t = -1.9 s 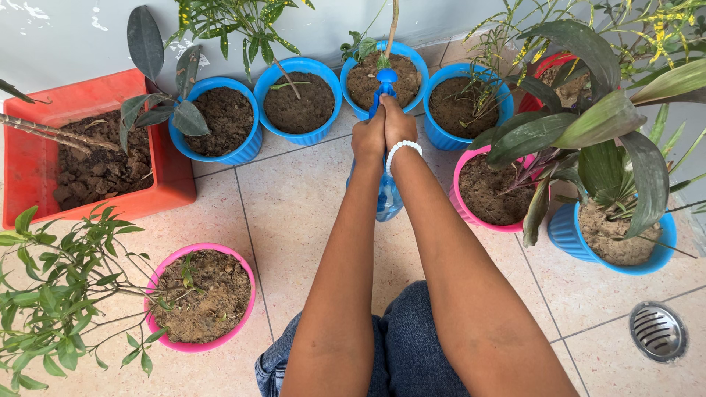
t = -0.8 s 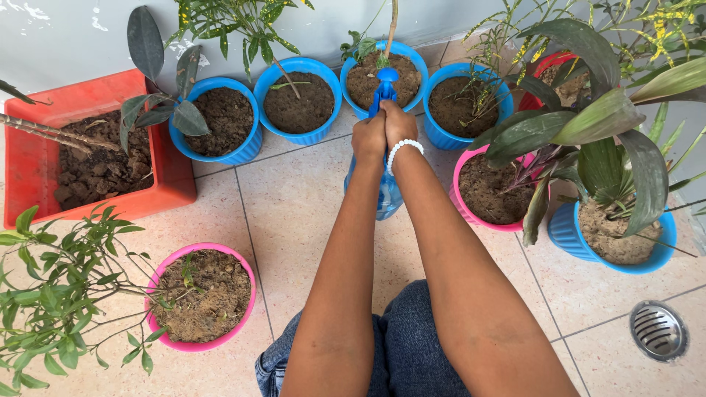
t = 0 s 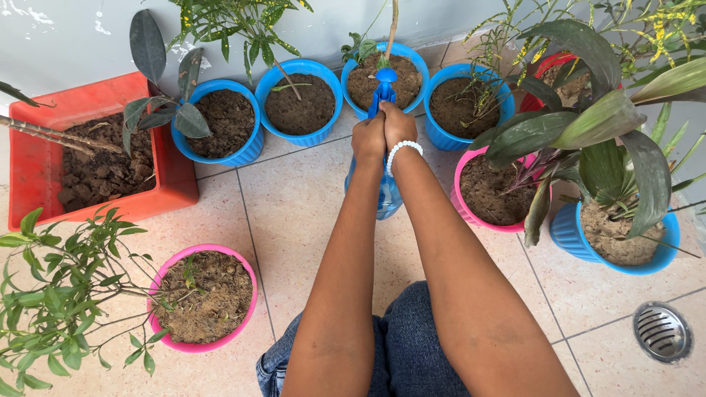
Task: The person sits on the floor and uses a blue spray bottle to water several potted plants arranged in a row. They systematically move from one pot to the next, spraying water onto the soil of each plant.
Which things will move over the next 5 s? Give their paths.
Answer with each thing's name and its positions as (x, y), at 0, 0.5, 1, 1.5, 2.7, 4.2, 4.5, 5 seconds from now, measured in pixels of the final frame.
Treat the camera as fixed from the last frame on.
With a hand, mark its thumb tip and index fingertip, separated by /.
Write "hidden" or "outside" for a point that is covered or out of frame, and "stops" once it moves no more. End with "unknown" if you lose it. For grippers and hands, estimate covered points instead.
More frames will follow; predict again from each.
blue spray bottle: (387, 196) (387, 198) (385, 200) (382, 198) (350, 198) stops
left hand: (383, 108)/(385, 123) (382, 109)/(387, 129) (378, 111)/(384, 130) (376, 112)/(378, 130) (305, 114)/(315, 132) (311, 105)/(325, 129) stops
right hand: (383, 100)/(379, 115) (383, 102)/(379, 117) (379, 102)/(377, 119) (376, 104)/(374, 119) (300, 109)/(300, 117) (306, 102)/(305, 110) stops

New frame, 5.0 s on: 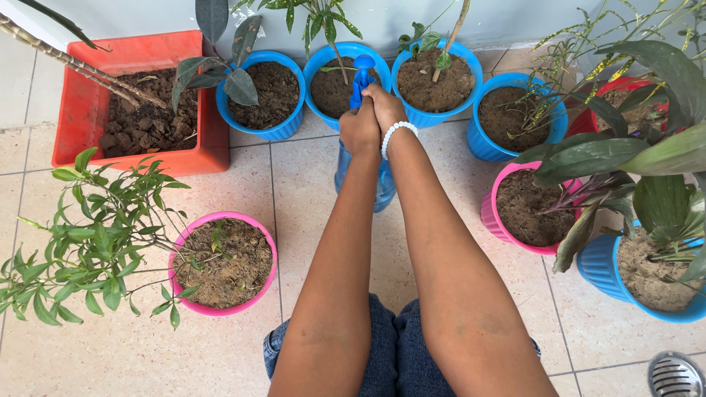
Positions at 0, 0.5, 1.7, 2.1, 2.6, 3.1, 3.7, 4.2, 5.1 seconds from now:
blue spray bottle: (385, 185) (384, 184) (384, 187) (383, 186) (383, 187) (383, 186) (384, 183) (384, 184) (443, 186)
left hand: (368, 92)/(374, 116) (365, 91)/(373, 118) (369, 88)/(376, 114) (369, 88)/(375, 113) (370, 88)/(374, 112) (370, 87)/(378, 111) (362, 88)/(372, 113) (371, 87)/(381, 109) (453, 94)/(453, 121)
right hand: (366, 85)/(361, 96) (364, 85)/(360, 96) (369, 84)/(365, 96) (368, 84)/(364, 96) (368, 84)/(365, 95) (368, 84)/(363, 94) (361, 83)/(358, 92) (371, 81)/(368, 94) (451, 86)/(448, 92)

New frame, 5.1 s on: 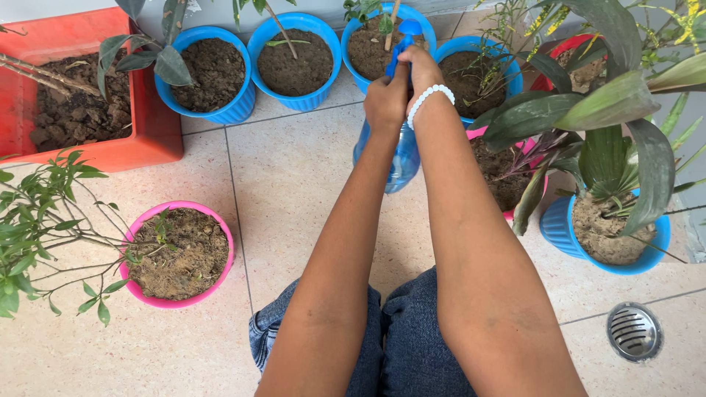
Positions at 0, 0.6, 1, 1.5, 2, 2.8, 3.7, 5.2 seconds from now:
blue spray bottle: (404, 162) (394, 167) (392, 167) (391, 166) (390, 167) (381, 171) (375, 171) (373, 171)
left hand: (404, 61)/(408, 91) (399, 62)/(399, 90) (395, 64)/(398, 94) (394, 65)/(398, 91) (394, 64)/(396, 91) (390, 68)/(393, 93) (381, 73)/(384, 101) (379, 75)/(382, 102)
right hand: (403, 53)/(400, 59) (397, 52)/(394, 56) (395, 55)/(392, 60) (392, 55)/(388, 59) (392, 57)/(387, 60) (389, 56)/(383, 65) (382, 63)/(374, 76) (381, 68)/(375, 83)

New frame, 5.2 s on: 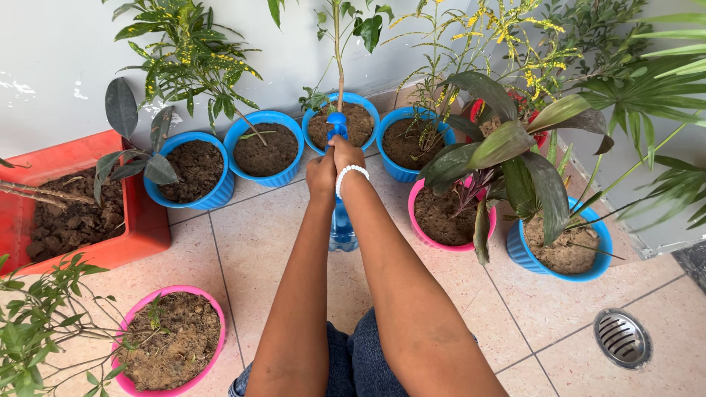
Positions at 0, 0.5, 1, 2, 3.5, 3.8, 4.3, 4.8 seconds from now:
blue spray bottle: (342, 225) (342, 225) (344, 232) (370, 237) stops
left hand: (332, 146)/(340, 166) (336, 146)/(341, 165) (344, 151)/(345, 167) (384, 166)/(389, 174) (384, 165)/(387, 181) stops
right hand: (331, 140)/(331, 151) (334, 136)/(331, 146) (346, 141)/(343, 151) (390, 156)/(389, 173) (389, 158)/(390, 177) stops

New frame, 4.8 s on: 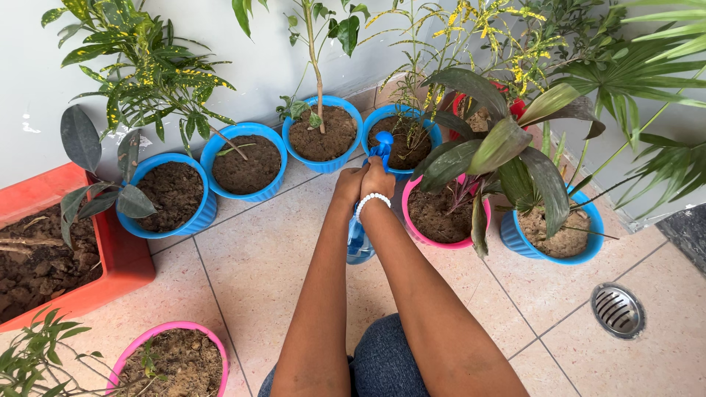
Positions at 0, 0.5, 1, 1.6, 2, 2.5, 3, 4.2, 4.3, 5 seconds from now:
blue spray bottle: (357, 241) (357, 242) (357, 240) (358, 238) (356, 241) (350, 257) (353, 261) stops
left hand: (369, 163)/(374, 179) (371, 163)/(374, 179) (372, 162)/(375, 177) (371, 159)/(373, 177) (371, 160)/(372, 178) (383, 169)/(375, 188) (391, 178)/(379, 186) (390, 179)/(379, 188) (388, 181)/(381, 188) (391, 179)/(387, 189)
right hand: (374, 156)/(377, 174) (375, 155)/(374, 174) (375, 154)/(376, 172) (375, 152)/(374, 173) (375, 153)/(372, 174) (393, 163)/(375, 179) (405, 173)/(382, 183) stops

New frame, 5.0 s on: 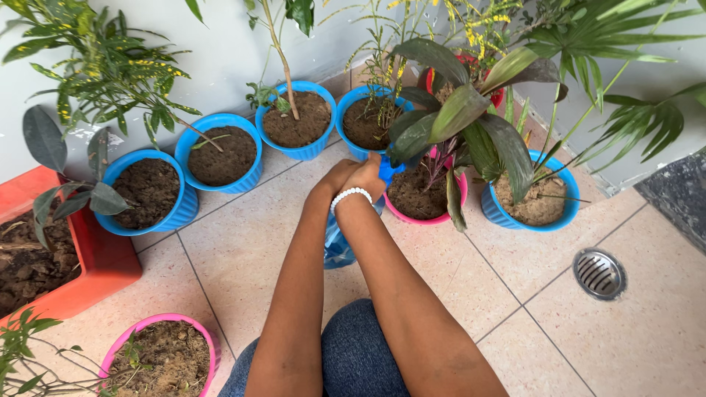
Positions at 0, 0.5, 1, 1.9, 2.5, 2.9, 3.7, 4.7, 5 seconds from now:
blue spray bottle: (336, 244) (334, 244) (334, 245) (335, 244) (333, 242) (334, 243) (334, 234) stops
left hand: (367, 163)/(365, 174) (366, 161)/(363, 179) (365, 162)/(360, 179) (366, 161)/(364, 177) (366, 167)/(364, 179) (364, 166)/(364, 178) (344, 151)/(343, 167) (347, 149)/(347, 168) (349, 149)/(349, 167)
right hand: (373, 153)/(354, 167) (372, 151)/(352, 167) (371, 152)/(353, 169) (372, 150)/(352, 166) (369, 157)/(355, 170) (369, 155)/(355, 169) (342, 143)/(340, 159) stops

